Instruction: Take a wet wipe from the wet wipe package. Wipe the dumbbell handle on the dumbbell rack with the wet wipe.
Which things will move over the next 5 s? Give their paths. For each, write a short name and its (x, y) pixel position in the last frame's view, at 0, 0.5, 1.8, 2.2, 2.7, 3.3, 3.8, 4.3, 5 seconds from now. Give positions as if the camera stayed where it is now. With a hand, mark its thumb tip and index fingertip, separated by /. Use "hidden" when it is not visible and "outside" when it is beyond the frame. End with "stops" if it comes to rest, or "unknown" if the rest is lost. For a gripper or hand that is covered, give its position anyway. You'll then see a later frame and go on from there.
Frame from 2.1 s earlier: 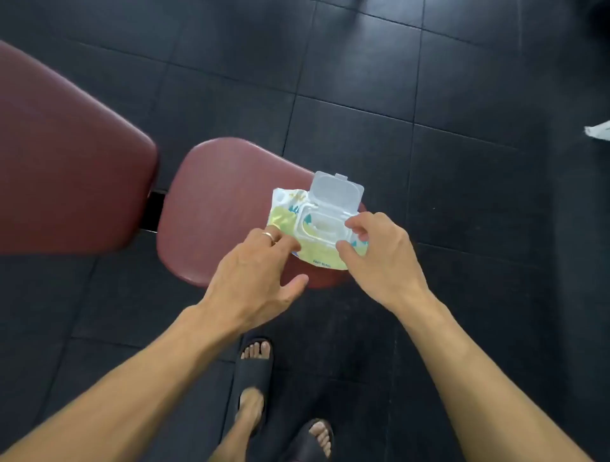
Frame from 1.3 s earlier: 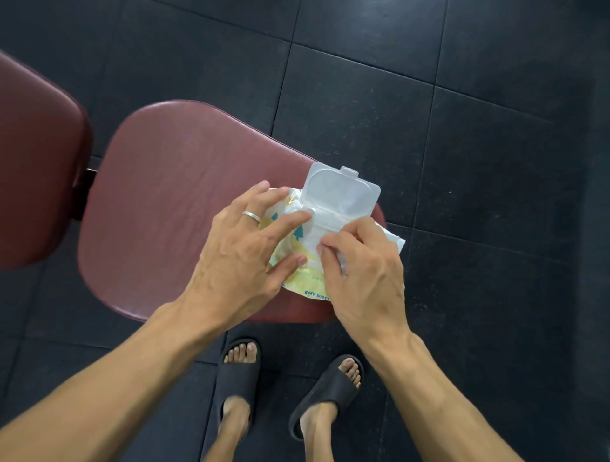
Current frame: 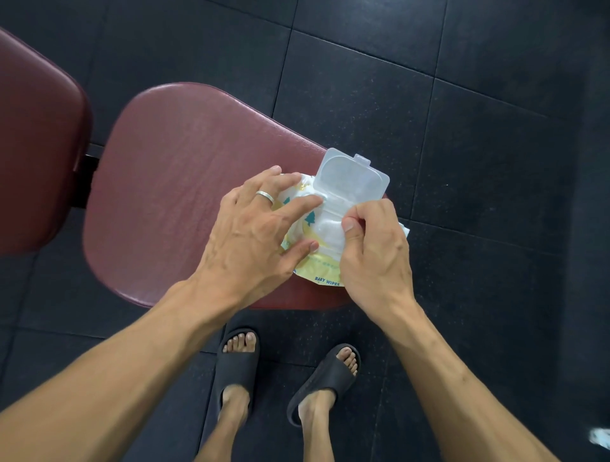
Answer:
white wet wipe: (332, 230) (331, 230) (339, 226) (353, 208) (387, 199) (433, 174) (523, 143) (573, 310) outside
left hand: (313, 243)/(313, 199) (314, 244)/(313, 199) (311, 244)/(313, 200) (314, 243)/(317, 197) (322, 237)/(321, 192) (320, 237)/(320, 193) (318, 242)/(321, 192) (588, 290)/(572, 300) outside
right hand: (352, 220)/(348, 224) (352, 231)/(349, 237) (342, 227)/(339, 218) (377, 203)/(368, 187) (418, 174)/(397, 192) (506, 114)/(481, 135) outside outside outside

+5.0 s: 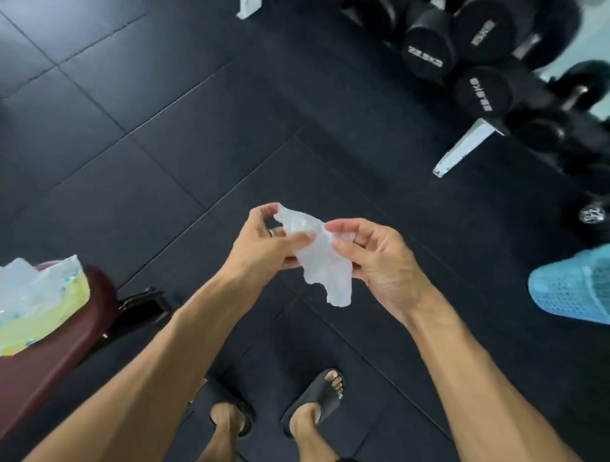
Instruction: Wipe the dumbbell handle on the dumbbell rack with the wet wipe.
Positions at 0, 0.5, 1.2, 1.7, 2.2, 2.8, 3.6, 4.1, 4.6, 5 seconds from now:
white wet wipe: (321, 255) outside outside outside outside outside outside outside outside outside
left hand: (310, 233)/(288, 209) (588, 229)/(592, 239) outside outside outside outside outside outside outside outside
right hand: (333, 243)/(326, 226) outside outside outside outside outside outside outside outside outside

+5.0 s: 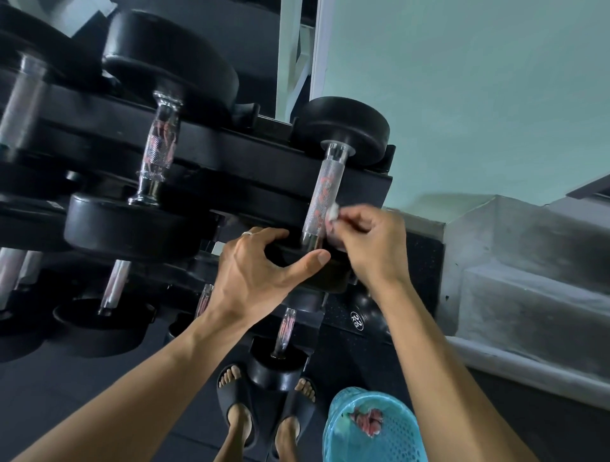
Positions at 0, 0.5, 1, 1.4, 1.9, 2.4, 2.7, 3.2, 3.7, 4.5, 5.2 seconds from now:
white wet wipe: (333, 218) (345, 173) (302, 215) (328, 230) (310, 188) (300, 199) (303, 199) (344, 214) (288, 194) (323, 172) (314, 183)
left hand: (332, 251)/(291, 231) (319, 248)/(290, 232) (320, 248)/(293, 235) (315, 245)/(290, 233) (316, 244)/(289, 232) (317, 246)/(289, 235) (317, 245)/(290, 237) (336, 249)/(311, 202) (284, 198)/(282, 189) (324, 183)/(340, 176) (315, 199)/(327, 177)
right hand: (331, 220)/(326, 213) (340, 172)/(338, 157) (328, 218)/(312, 211) (327, 233)/(315, 229) (336, 197)/(321, 186) (327, 220)/(309, 208) (328, 218)/(315, 208) (359, 226)/(339, 217) (347, 214)/(347, 203) (331, 256)/(336, 244) (322, 258)/(337, 243)

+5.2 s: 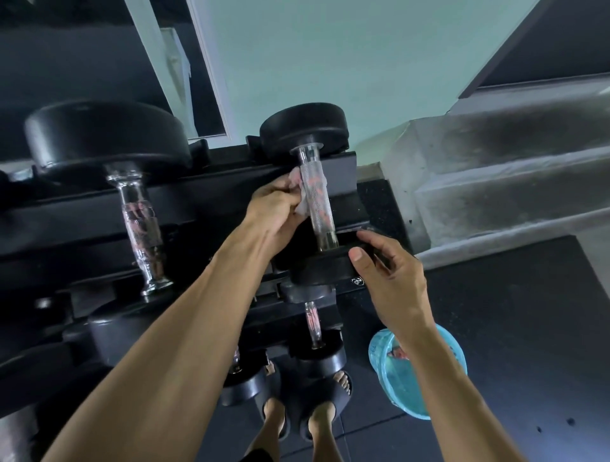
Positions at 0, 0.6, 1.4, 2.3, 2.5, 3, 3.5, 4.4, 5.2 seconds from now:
white wet wipe: (298, 189) (303, 225) (305, 224) (309, 165) (320, 208) (317, 184) (311, 151) (336, 223) (340, 212)
left hand: (303, 201)/(310, 178) (265, 177)/(318, 212) (248, 156)/(319, 215) (260, 113)/(309, 165) (322, 195)/(332, 199) (327, 197)/(316, 179) (307, 152)/(308, 148) (327, 236)/(332, 227) (328, 218)/(334, 212)

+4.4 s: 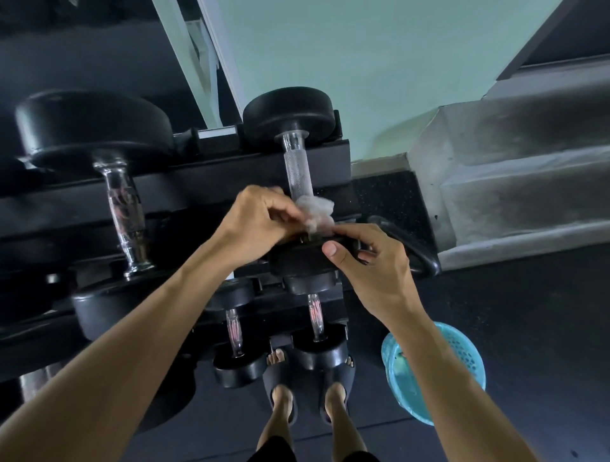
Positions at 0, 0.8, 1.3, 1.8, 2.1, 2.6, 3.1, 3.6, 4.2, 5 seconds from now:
white wet wipe: (316, 213) (322, 203) (314, 152) (323, 202) (327, 217) (230, 246) (132, 253) (139, 178) (128, 203) (132, 239)
left hand: (308, 226)/(311, 217) (310, 208)/(315, 202) (282, 156)/(297, 150) (305, 200)/(317, 202) (312, 211)/(325, 215) (221, 240)/(234, 240) (87, 269)/(97, 268) (86, 275)/(102, 289) (87, 275)/(113, 287) (90, 273)/(114, 284)
right hand: (325, 242)/(326, 226) (329, 245)/(341, 216) (331, 245)/(337, 213) (331, 246)/(343, 209) (328, 246)/(343, 211) (240, 258)/(234, 233) (137, 243)/(121, 227) (133, 171)/(133, 159) (138, 208)/(125, 204) (131, 241)/(127, 239)

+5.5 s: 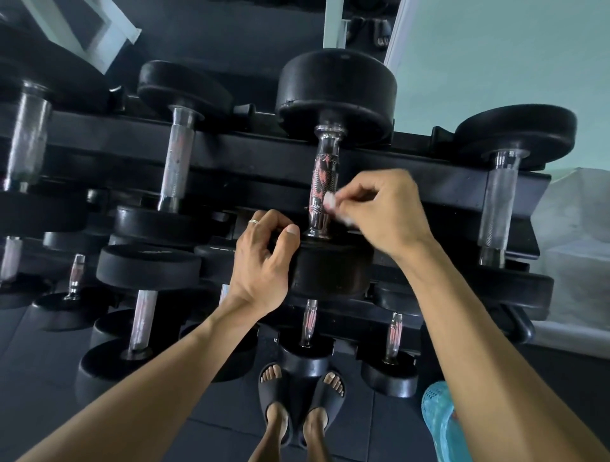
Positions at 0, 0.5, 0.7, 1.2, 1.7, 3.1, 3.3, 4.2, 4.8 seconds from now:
white wet wipe: (333, 205) (341, 197) (342, 190) (344, 171) (339, 206) (326, 218) (304, 183) (310, 155) (365, 214)
left hand: (291, 227)/(295, 245) (288, 226)/(289, 244) (288, 227)/(289, 244) (287, 227)/(289, 242) (287, 227)/(291, 242) (291, 225)/(292, 240) (290, 225)/(292, 241) (290, 226)/(293, 239) (314, 212)/(313, 203)
right hand: (324, 199)/(331, 201) (334, 200)/(335, 194) (336, 189)/(339, 181) (338, 167)/(339, 156) (330, 212)/(331, 207) (380, 147)/(320, 217) (377, 155)/(313, 179) (398, 124)/(319, 157) (371, 208)/(380, 195)

